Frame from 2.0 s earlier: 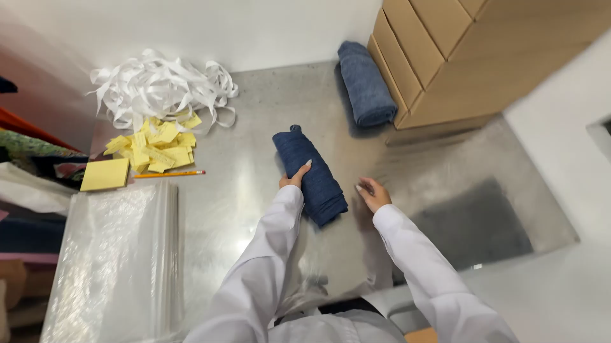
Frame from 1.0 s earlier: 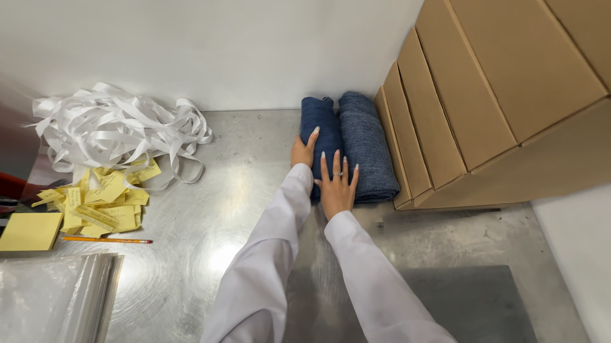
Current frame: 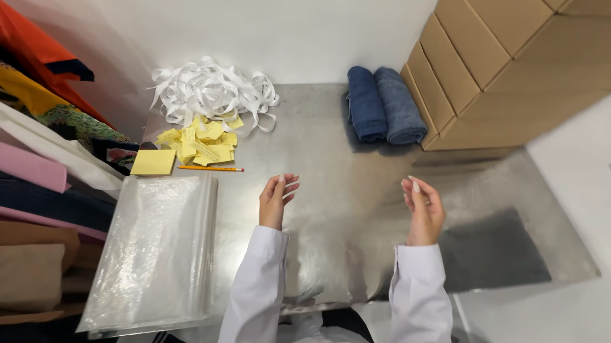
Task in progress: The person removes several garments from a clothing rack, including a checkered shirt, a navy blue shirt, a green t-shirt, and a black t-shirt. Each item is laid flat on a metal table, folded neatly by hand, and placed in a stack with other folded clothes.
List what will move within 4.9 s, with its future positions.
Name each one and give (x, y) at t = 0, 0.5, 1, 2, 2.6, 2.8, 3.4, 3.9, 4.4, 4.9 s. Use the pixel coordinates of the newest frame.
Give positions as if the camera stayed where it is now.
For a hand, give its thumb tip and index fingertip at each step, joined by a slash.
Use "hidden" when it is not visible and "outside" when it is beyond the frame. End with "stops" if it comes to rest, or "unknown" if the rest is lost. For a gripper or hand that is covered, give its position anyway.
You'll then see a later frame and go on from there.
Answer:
left hand: (282, 177)/(292, 176) (229, 240)/(247, 233) outside unknown
right hand: (414, 186)/(415, 179) (430, 258)/(427, 245) outside outside outside outside outside outside outside outside

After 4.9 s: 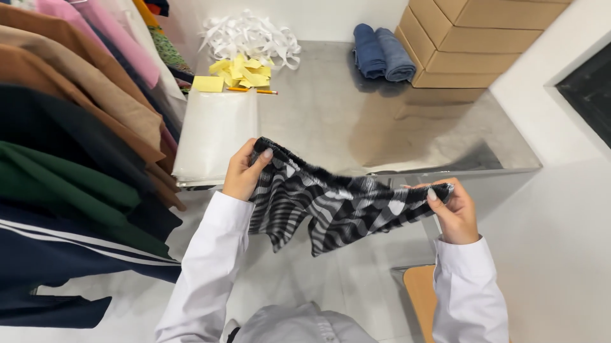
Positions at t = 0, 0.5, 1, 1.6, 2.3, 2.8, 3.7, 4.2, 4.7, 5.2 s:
black and white checkered pants: (334, 203) (366, 235) (384, 227) (369, 215) (363, 216) (373, 218) (360, 148) (352, 134) (353, 146) (350, 158)
left hand: (271, 150)/(273, 147) (386, 164)/(390, 157) (412, 195)/(409, 185) (376, 179)/(369, 167) (364, 178)/(355, 170) (362, 176)/(355, 173) (349, 115)/(345, 112) (328, 80)/(325, 73) (318, 125)/(327, 122) (327, 128)/(328, 116)
right hand: (424, 192)/(426, 185) (406, 171)/(401, 162) (422, 185)/(395, 175) (399, 228)/(399, 211) (393, 249)/(400, 212) (407, 208)/(405, 195) (377, 111)/(378, 105) (360, 75)/(361, 70) (362, 117)/(366, 120) (347, 123)/(345, 112)

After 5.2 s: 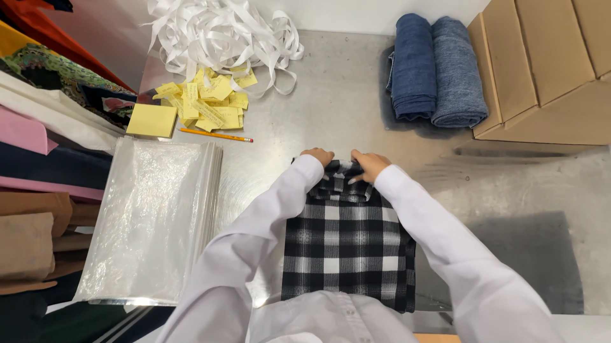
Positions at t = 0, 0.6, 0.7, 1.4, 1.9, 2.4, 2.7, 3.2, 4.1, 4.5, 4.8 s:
black and white checkered pants: (347, 238) (344, 238) (344, 237) (342, 242) (344, 240) (343, 247) (338, 248) (340, 251) (342, 250) (341, 249) (336, 241)
left hand: (324, 181)/(330, 157) (330, 183)/(326, 189) (329, 185)/(329, 187) (327, 192)/(326, 192) (319, 205)/(327, 178) (323, 207)/(326, 205) (324, 220)/(314, 210) (308, 217)/(316, 201) (316, 240)/(313, 209) (311, 233)/(316, 202) (304, 198)/(312, 187)
right hand: (352, 183)/(353, 163) (347, 193)/(343, 161) (348, 195)/(345, 172) (349, 214)/(347, 183) (356, 208)/(347, 186) (366, 220)/(348, 199) (352, 215)/(343, 201) (353, 223)/(351, 207) (360, 230)/(358, 207) (357, 237)/(360, 208) (357, 213)/(356, 193)

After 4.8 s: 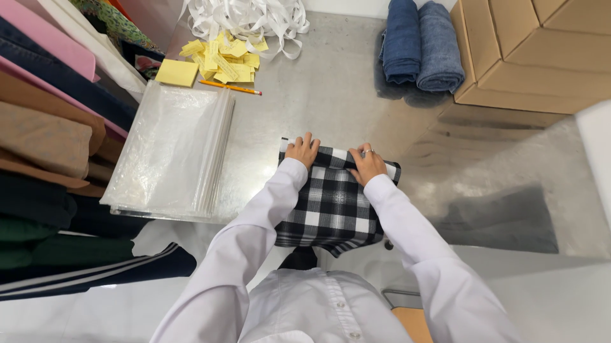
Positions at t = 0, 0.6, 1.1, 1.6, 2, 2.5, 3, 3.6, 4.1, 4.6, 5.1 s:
black and white checkered pants: (332, 195) (334, 183) (329, 182) (327, 181) (328, 173) (329, 181) (330, 177) (328, 182) (328, 184) (328, 189) (330, 171)
left hand: (304, 158)/(312, 145) (309, 131)/(312, 129) (309, 141)/(313, 118) (300, 138)/(314, 118) (300, 135)/(316, 124) (317, 143)/(318, 117) (314, 144)/(320, 119) (320, 159)/(320, 132) (327, 170)/(323, 136) (319, 178)/(319, 146) (315, 141)/(323, 126)
right hand: (352, 170)/(351, 149) (355, 149)/(345, 129) (349, 146)/(346, 126) (348, 146)/(347, 125) (348, 139)/(346, 115) (347, 146)/(348, 124) (349, 149)/(352, 124) (348, 166)/(354, 145) (336, 155)/(341, 144) (337, 178)/(341, 152) (349, 148)/(343, 129)

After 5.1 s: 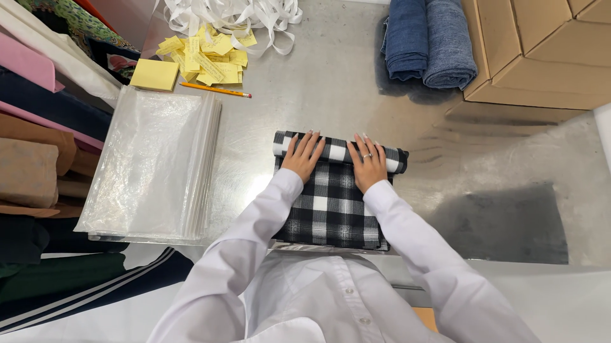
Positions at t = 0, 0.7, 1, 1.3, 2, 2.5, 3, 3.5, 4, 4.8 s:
black and white checkered pants: (334, 188) (338, 190) (340, 178) (340, 174) (339, 189) (340, 187) (341, 182) (342, 167) (335, 149) (345, 97)
left hand: (316, 154)/(325, 139) (323, 179)/(322, 145) (319, 168)/(323, 139) (319, 166)/(324, 138) (323, 195)/(327, 171) (314, 182)/(326, 167) (326, 194)/(327, 157) (328, 183)/(332, 149) (326, 149)/(335, 136) (353, 108)/(339, 96)
right hand: (354, 161)/(347, 142) (348, 183)/(349, 149) (349, 174)/(354, 142) (352, 170)/(354, 140) (346, 198)/(350, 167) (352, 191)/(345, 164) (346, 193)/(346, 163) (351, 179)/(356, 156) (359, 179)/(358, 145) (370, 111)/(369, 102)

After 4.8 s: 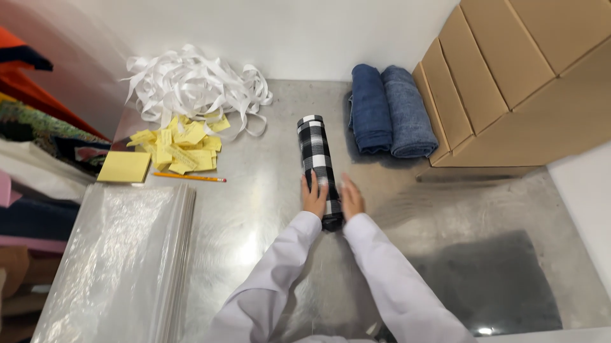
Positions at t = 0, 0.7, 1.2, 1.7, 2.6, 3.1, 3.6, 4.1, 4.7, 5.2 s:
black and white checkered pants: (318, 170) (339, 119) stops
left hand: (326, 182)/(312, 169) (352, 136)/(331, 117) (340, 195)/(324, 177) (310, 288)/(305, 269) outside outside outside unknown
right hand: (343, 184)/(342, 173) (357, 205)/(358, 188) (359, 198)/(360, 184) (361, 243)/(363, 227) (317, 324)/outside outside outside outside outside outside

